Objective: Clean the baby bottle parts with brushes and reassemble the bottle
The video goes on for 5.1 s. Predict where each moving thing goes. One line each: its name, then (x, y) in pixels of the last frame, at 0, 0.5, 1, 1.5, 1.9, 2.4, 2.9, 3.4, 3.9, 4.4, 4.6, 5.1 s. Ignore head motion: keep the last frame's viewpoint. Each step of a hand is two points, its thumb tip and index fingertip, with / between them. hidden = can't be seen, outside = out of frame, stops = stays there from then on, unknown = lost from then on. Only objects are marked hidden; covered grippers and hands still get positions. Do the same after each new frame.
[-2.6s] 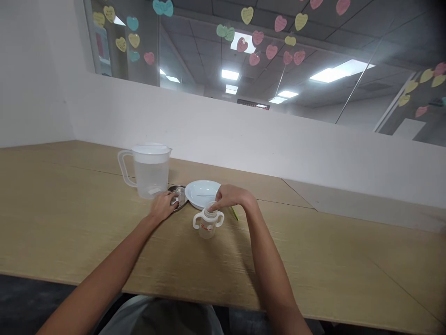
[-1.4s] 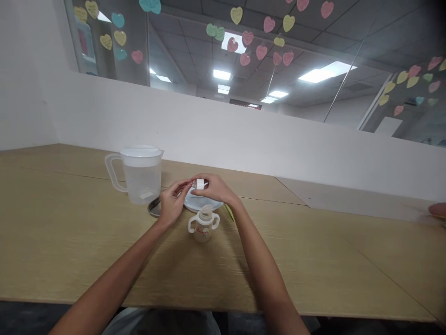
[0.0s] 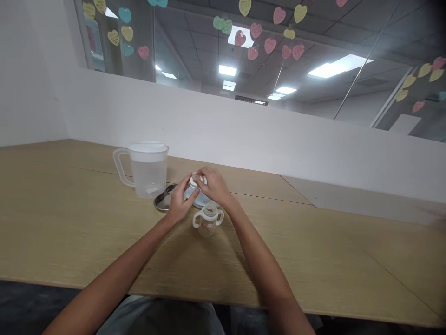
white screw ring: (194, 181) (189, 183) (192, 188) (212, 197) (212, 205) (211, 208) (211, 208) (210, 208) (209, 207) (205, 208) (205, 207) (210, 209)
clear silicone nipple: (197, 178) (193, 177) (196, 180) (213, 191) (213, 198) (212, 201) (212, 203) hidden hidden hidden hidden (212, 201)
clear bottle cap: (180, 194) (180, 194) (180, 194) (180, 194) (180, 194) (180, 194) (180, 194) (180, 194) (180, 194) (180, 194) (180, 194) (172, 178)
left hand: (197, 190)/(192, 174) (197, 188)/(190, 174) (198, 192)/(192, 177) (207, 216)/(205, 187) (213, 227)/(207, 191) (212, 225)/(208, 196) (213, 225)/(210, 200) (213, 225)/(208, 193) (213, 225)/(207, 192) (214, 225)/(208, 196) (214, 226)/(207, 193) (175, 182)/(174, 176)
right hand: (195, 179)/(194, 178) (192, 177)/(193, 178) (193, 181)/(194, 177) (212, 192)/(213, 191) (212, 201)/(213, 199) (213, 205)/(209, 201) (204, 197)/(212, 199) (212, 200)/(205, 191) (212, 215)/(206, 198) (206, 209)/(207, 204) (206, 210)/(207, 204) (213, 192)/(221, 178)

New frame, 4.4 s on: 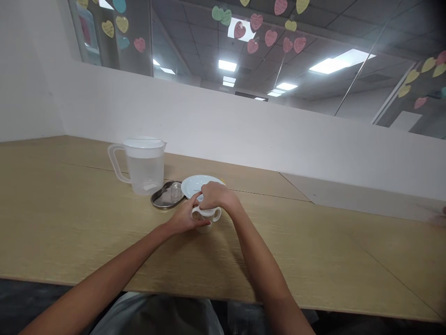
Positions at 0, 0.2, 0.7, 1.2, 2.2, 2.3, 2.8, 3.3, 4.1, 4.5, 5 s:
clear bottle cap: (176, 191) (176, 191) (169, 175) (168, 172) (208, 195) (207, 195) (207, 196) (208, 197) (208, 196) (210, 195) (222, 179)
left hand: (211, 222)/(206, 193) (211, 223)/(204, 190) (172, 178)/(171, 173) (173, 177)/(168, 165) (211, 222)/(202, 188) (211, 222)/(206, 196) (212, 222)/(207, 211) (210, 222)/(207, 206) stops
right hand: (203, 206)/(204, 201) (203, 207)/(204, 201) (209, 189)/(218, 174) (216, 181)/(223, 171) (208, 207)/(203, 193) (208, 208)/(203, 194) (209, 210)/(204, 194) (213, 197)/(215, 179) (206, 208)/(202, 195) (204, 204)/(204, 195) (219, 191)/(215, 177)

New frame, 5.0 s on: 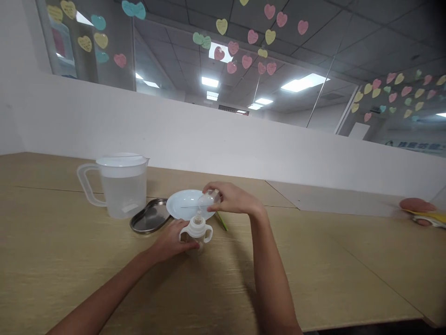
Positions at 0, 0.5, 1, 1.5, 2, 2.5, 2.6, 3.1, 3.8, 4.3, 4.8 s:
white screw ring: (197, 225) (197, 225) (197, 225) (197, 225) (196, 226) (197, 226) (198, 226) (198, 225) (199, 222) (203, 198) (202, 181)
clear silicone nipple: (198, 218) (198, 218) (198, 218) (198, 218) (198, 219) (198, 220) (198, 220) (198, 218) (199, 213) (205, 190) (208, 176)
clear bottle cap: (210, 198) (200, 206) (200, 206) (203, 198) (187, 210) (187, 210) (187, 210) (187, 210) hidden hidden hidden
left hand: (199, 244)/(198, 226) (198, 245)/(196, 225) (198, 246)/(197, 226) (199, 245)/(197, 226) (200, 243)/(200, 231) (198, 245)/(202, 230) (198, 246)/(202, 228) (198, 248)/(202, 230) (195, 248)/(198, 220) (185, 212)/(187, 210) (200, 188)/(203, 188)
right hand: (209, 211)/(203, 196) (194, 210)/(196, 208) (196, 212)/(195, 210) (198, 197)/(202, 207) (192, 230)/(196, 219) (196, 227)/(198, 219) (197, 218)/(206, 218) (205, 212)/(199, 216) (204, 209)/(198, 211) (210, 187)/(207, 186) (212, 171)/(212, 171)

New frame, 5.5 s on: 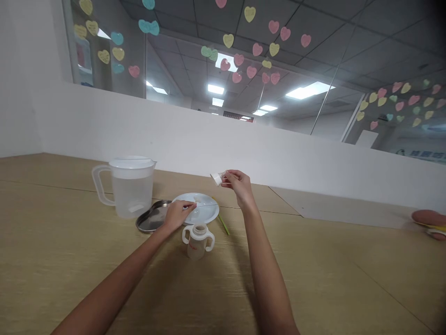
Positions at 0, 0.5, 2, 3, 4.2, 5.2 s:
white screw ring: (216, 179) (212, 182) (190, 205) (188, 204) (188, 207) (182, 207)
clear silicone nipple: (222, 176) (217, 180) (193, 201) hidden hidden hidden
left hand: (196, 205)/(197, 206) (203, 210)/(200, 213) (196, 210)/(194, 197) (194, 207)/(191, 196) (193, 213)/(193, 198) (186, 208)/(186, 198)
right hand: (226, 174)/(226, 173) (221, 176)/(222, 175) (189, 196)/(195, 210) (187, 194)/(196, 210) (187, 200)/(200, 211) (184, 201)/(190, 207)

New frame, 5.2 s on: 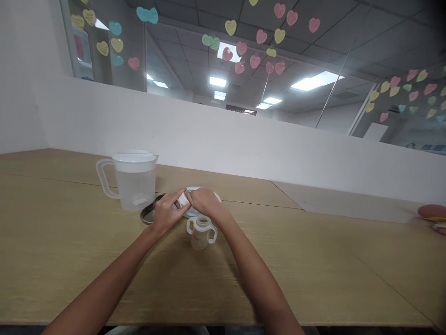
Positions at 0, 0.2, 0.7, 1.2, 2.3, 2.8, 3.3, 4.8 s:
clear silicone nipple: hidden hidden hidden hidden (205, 182) (206, 204) (203, 207) hidden
left hand: (188, 201)/(187, 192) (188, 202)/(188, 191) (191, 205)/(192, 192) (192, 208)/(193, 194) (186, 196)/(181, 186) (191, 203)/(189, 194) (191, 205)/(189, 202) (148, 187)/(116, 177)
right hand: (185, 194)/(191, 200) (186, 196)/(191, 200) (190, 196)/(195, 205) (190, 197)/(199, 208) (201, 180)/(209, 194) (209, 207)/(208, 205) (207, 211)/(207, 208) (197, 234)/(191, 210)

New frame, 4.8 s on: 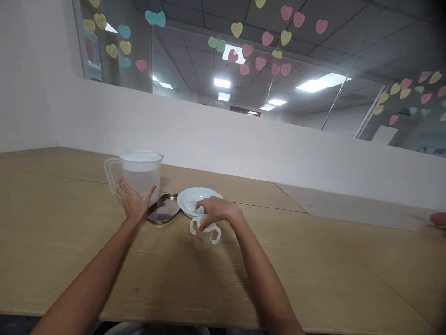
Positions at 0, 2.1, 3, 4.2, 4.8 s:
translucent water pitcher: (141, 176) (149, 176) (163, 185) hidden (176, 193)
left hand: (154, 186)/(123, 175) (118, 169)/(116, 161) (139, 173)/(138, 162) unknown
right hand: (201, 234)/(195, 210) (231, 195)/(230, 188) (221, 199)/(220, 192) (226, 197)/(225, 189) (227, 197)/(225, 189)

